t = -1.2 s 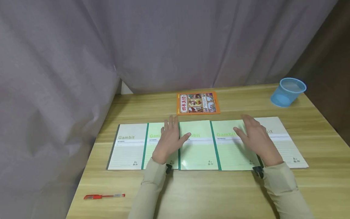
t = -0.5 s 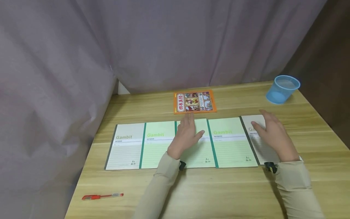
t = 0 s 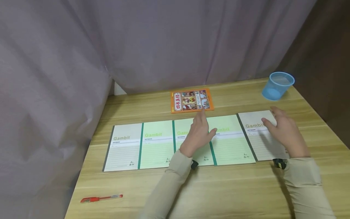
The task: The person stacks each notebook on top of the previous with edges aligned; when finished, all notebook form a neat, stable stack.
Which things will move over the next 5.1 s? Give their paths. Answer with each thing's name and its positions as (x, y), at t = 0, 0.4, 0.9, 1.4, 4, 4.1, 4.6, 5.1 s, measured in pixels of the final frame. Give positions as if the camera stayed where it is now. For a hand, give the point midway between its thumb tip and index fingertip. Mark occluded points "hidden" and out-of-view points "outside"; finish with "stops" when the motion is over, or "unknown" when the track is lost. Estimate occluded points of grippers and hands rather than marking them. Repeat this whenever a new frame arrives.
cream notebook with gray spine: (264, 135) (264, 135) (264, 135) (264, 135) (267, 133) (265, 132) (258, 130) (247, 125)
left hand: (214, 118) (223, 120) (240, 122) (246, 125) (247, 129) (246, 129) (241, 127) (232, 121)
right hand: (273, 112) (280, 113) (282, 115) (285, 122) (289, 130) (287, 129) (279, 126) (270, 122)

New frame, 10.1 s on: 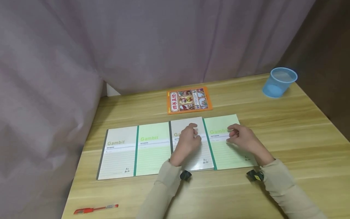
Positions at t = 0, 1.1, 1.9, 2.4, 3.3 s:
light green notebook with green spine: (229, 141) (230, 141) (237, 139) stops
left hand: (203, 131) (215, 145) (222, 135) stops
right hand: (233, 134) (249, 134) (258, 136) (258, 138) (260, 133)

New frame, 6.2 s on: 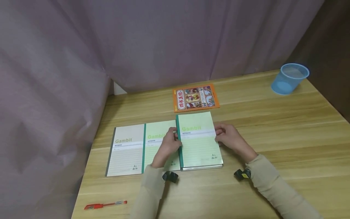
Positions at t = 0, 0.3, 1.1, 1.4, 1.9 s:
right hand: (220, 133) (219, 134) (218, 133) (217, 128) (205, 123)

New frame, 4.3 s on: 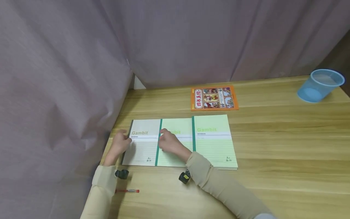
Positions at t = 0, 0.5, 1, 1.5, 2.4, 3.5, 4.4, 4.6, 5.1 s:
cream notebook with gray spine: (142, 142) (142, 142) (141, 141) (140, 141) (144, 140) (159, 137) (176, 134) (180, 134) (192, 133)
left hand: (134, 135) (133, 137) (133, 137) (131, 136) (135, 135) (148, 132) (164, 129) (168, 128) (179, 127)
right hand: (166, 136) (163, 137) (163, 137) (164, 137) (167, 136) (182, 132) (199, 129) (203, 128) (215, 128)

